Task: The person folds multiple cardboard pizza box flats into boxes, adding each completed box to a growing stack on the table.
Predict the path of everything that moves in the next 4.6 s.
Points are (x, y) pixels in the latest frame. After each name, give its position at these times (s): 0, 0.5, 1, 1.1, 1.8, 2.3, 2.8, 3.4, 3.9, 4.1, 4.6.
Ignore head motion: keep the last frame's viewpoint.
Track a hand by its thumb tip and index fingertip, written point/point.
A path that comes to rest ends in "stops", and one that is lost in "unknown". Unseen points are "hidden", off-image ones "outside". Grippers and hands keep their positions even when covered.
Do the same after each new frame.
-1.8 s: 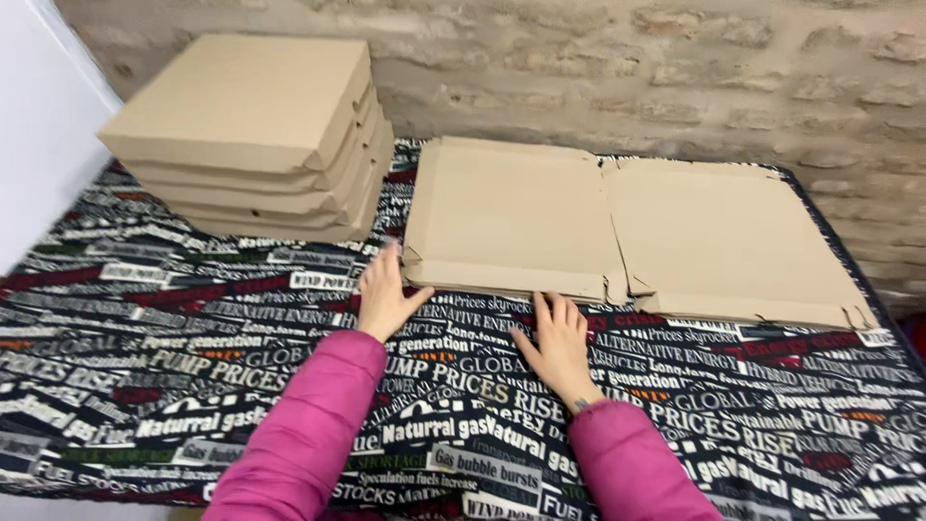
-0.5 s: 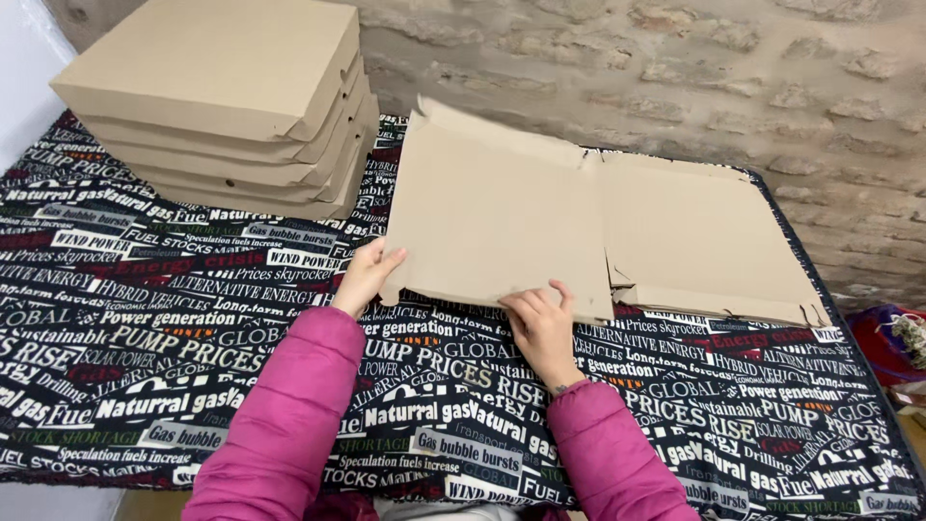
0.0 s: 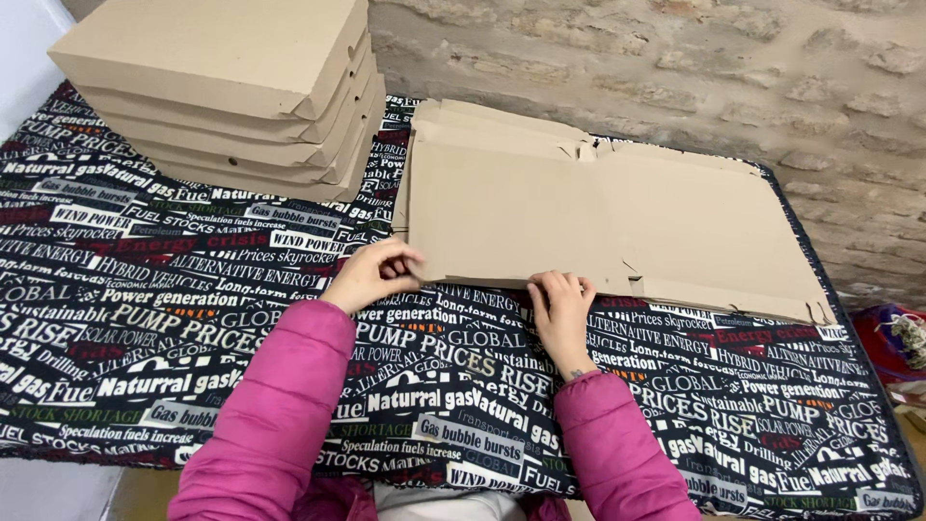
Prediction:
cardboard pizza box base: (514, 211) (525, 217) (500, 222) (500, 222) (515, 205) (513, 198) (484, 221) (525, 212) (538, 210) (539, 210) (510, 207)
left hand: (411, 278)/(421, 258) (437, 288)/(443, 276) (393, 251)/(392, 247) (391, 251)/(392, 245) (464, 287)/(456, 282) (417, 261)/(416, 255) (372, 235)/(370, 216) (455, 303)/(457, 283) (450, 289)/(450, 287) (456, 279)/(450, 278) (416, 253)/(411, 248)
right hand: (528, 285)/(527, 286) (523, 288)/(522, 288) (605, 303)/(598, 266) (590, 305)/(576, 274) (487, 281)/(493, 282) (612, 259)/(602, 251) (576, 298)/(564, 289) (492, 289)/(498, 291) (500, 282)/(503, 289) (494, 282)/(497, 289) (568, 273)/(560, 273)

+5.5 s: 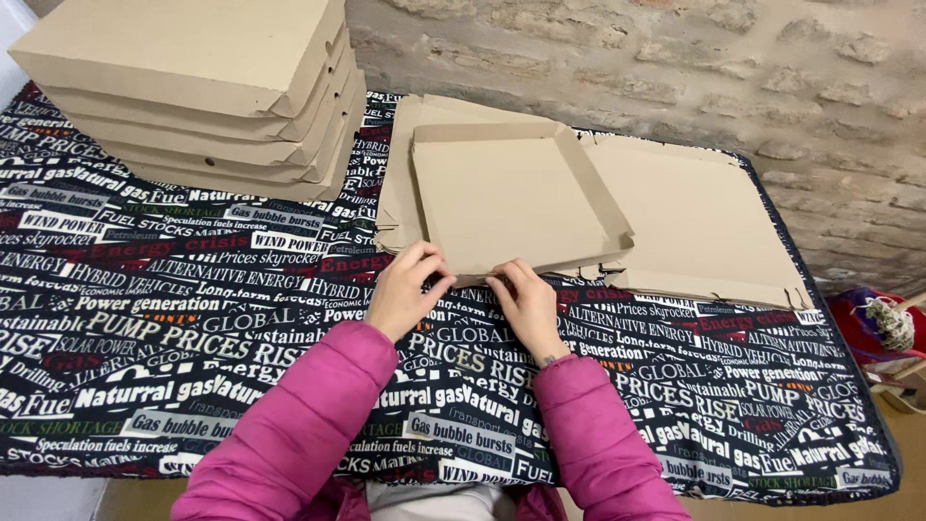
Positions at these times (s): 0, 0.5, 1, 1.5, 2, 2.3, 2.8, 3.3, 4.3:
cardboard pizza box base: (512, 200) (513, 201) (493, 188) (511, 200) (504, 198) (514, 209) (502, 193) (483, 148) (471, 125)
left hand: (455, 280)/(447, 278) (443, 268)/(434, 269) (424, 265)/(425, 225) (450, 297)/(453, 282) (446, 273)/(442, 273) (448, 278)/(446, 280) (421, 259)/(421, 259) (395, 199)/(388, 196) (370, 225)/(354, 192)
right hand: (489, 281)/(492, 277) (503, 278)/(504, 276) (531, 281)/(535, 280) (460, 294)/(458, 279) (501, 276)/(501, 277) (479, 282)/(482, 284) (587, 255)/(608, 238) (621, 294)/(623, 272) (626, 283)/(637, 271)

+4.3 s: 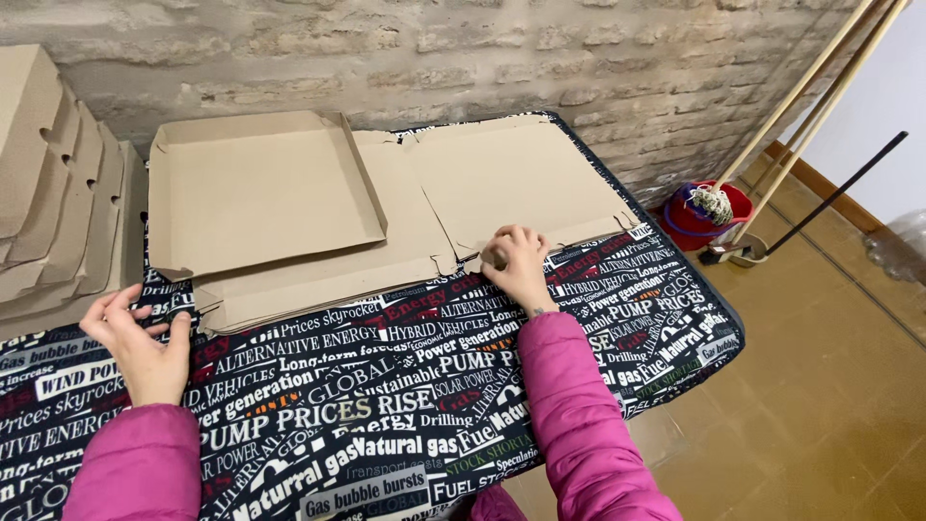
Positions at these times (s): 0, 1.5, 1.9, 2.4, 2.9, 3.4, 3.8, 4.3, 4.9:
cardboard pizza box lid: (518, 185) (495, 102) (312, 269) (324, 241) (332, 233) (338, 238) (321, 237) (356, 242) (339, 228)
left hand: (180, 315)/(140, 288) (214, 316)/(157, 282) (238, 351)/(158, 281) (228, 354)/(226, 342) (232, 335)/(235, 336) (226, 333)/(224, 332) (184, 334)/(179, 303) (305, 367)/(301, 322) (247, 329)/(252, 327)
right hand: (481, 264)/(486, 249) (469, 226)/(475, 230) (413, 349)/(390, 340) (389, 316)/(389, 317) (393, 306)/(395, 307) (371, 314)/(375, 314) (405, 331)/(410, 329) (296, 343)/(303, 350) (339, 305)/(343, 308)

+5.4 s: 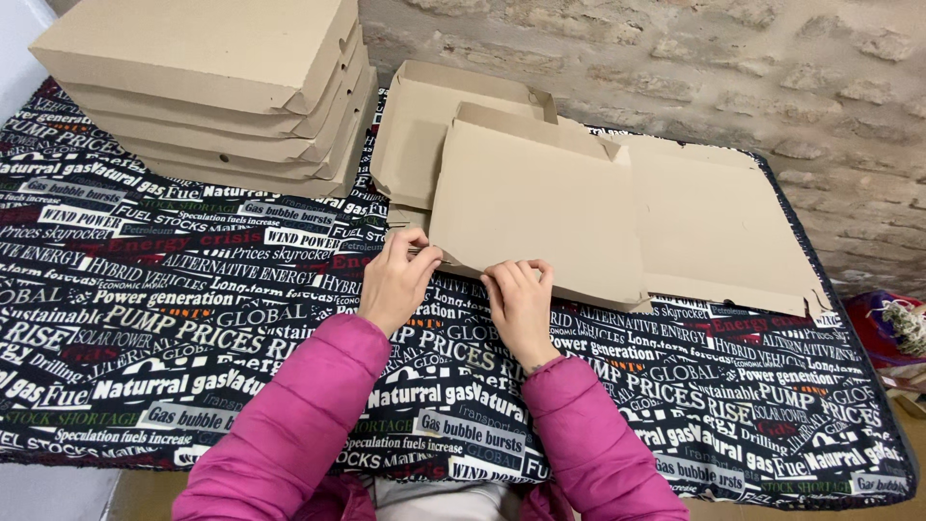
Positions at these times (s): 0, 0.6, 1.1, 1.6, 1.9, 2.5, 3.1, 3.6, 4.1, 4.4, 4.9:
cardboard pizza box lid: (538, 205) (507, 199) (531, 211) (523, 207) (531, 196) (536, 202) (490, 199) (483, 194) (504, 194) (520, 195) (521, 193)
left hand: (437, 258)/(434, 258) (414, 250)/(404, 217) (474, 316)/(475, 273) (478, 321)/(471, 319) (465, 286)/(466, 286) (455, 272)/(447, 273) (383, 236)/(379, 238) (454, 305)/(458, 260) (492, 291)/(478, 290) (486, 287)/(477, 289) (483, 290)/(478, 291)
right hand: (483, 275)/(485, 279) (528, 299)/(538, 296) (482, 290)/(470, 272) (533, 330)/(510, 288) (535, 296)/(522, 278) (495, 280)/(499, 282) (606, 282)/(574, 256) (518, 279)/(512, 275) (532, 281)/(523, 280) (518, 284)/(514, 287) (505, 283)/(504, 285)

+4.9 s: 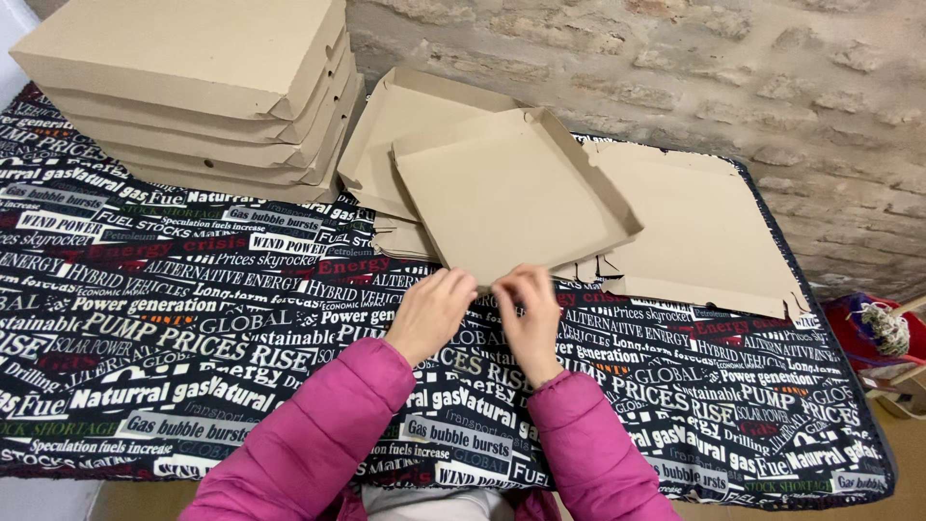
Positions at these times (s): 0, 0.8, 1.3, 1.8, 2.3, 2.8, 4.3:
cardboard pizza box base: (427, 119) (427, 119) (477, 146) (486, 196) (417, 251) hidden hidden
cardboard pizza box lid: (509, 198) (618, 202) (726, 209) (618, 116) (471, 175) (477, 196) (482, 195)
left hand: (472, 294)/(467, 295) (362, 219)/(341, 199) (378, 198)/(367, 174) (384, 256)/(385, 255) (387, 260)/(392, 257) (381, 262)/(357, 213) (387, 261)/(386, 228)
right hand: (494, 287)/(493, 289) (650, 266)/(639, 264) (654, 266)/(679, 268) (605, 210)/(628, 202) (497, 235)/(483, 203) (498, 286)/(481, 251) (556, 291)/(576, 250)

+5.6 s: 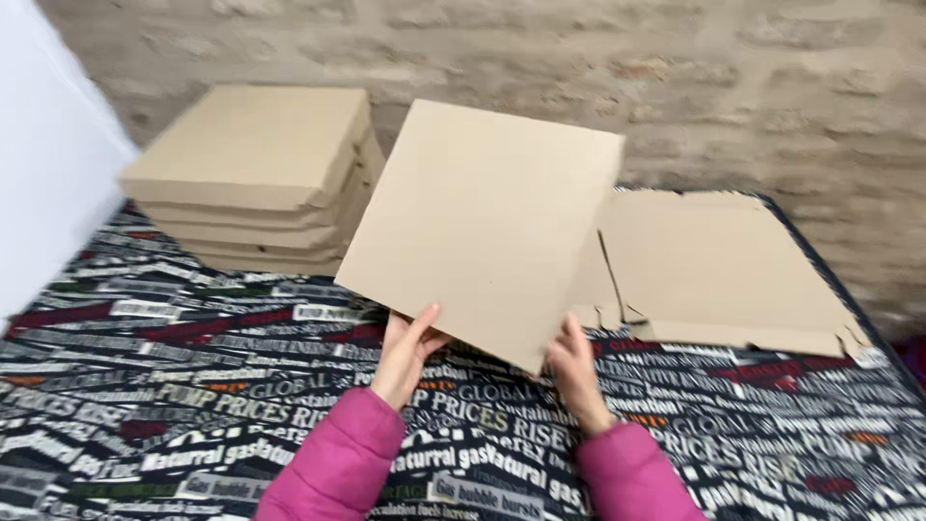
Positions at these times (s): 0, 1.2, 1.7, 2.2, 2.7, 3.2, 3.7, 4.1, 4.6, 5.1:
cardboard pizza box lid: (485, 232) (245, 125) stops
flat cardboard pizza box blank: hidden (519, 250) (519, 250) (519, 250) (518, 246) (518, 249) (516, 246) (503, 228) (465, 159) (494, 283)
left hand: (436, 303)/(418, 292) (228, 189)/(172, 180) (422, 307)/(416, 269) (496, 321)/(475, 282) (523, 324)/(478, 281) (515, 331)/(481, 287) (513, 314)/(477, 284) (458, 268)/(459, 268) (390, 189)/(363, 196) (376, 306)/(390, 282)
right hand: (538, 338)/(555, 309) (536, 360)/(546, 326) (534, 364)/(543, 327) (532, 365)/(541, 331) (532, 360)/(551, 317) (535, 362)/(550, 324) (537, 360)/(555, 316) (537, 361)/(548, 324) (530, 345)/(544, 307) (520, 357)/(520, 360)

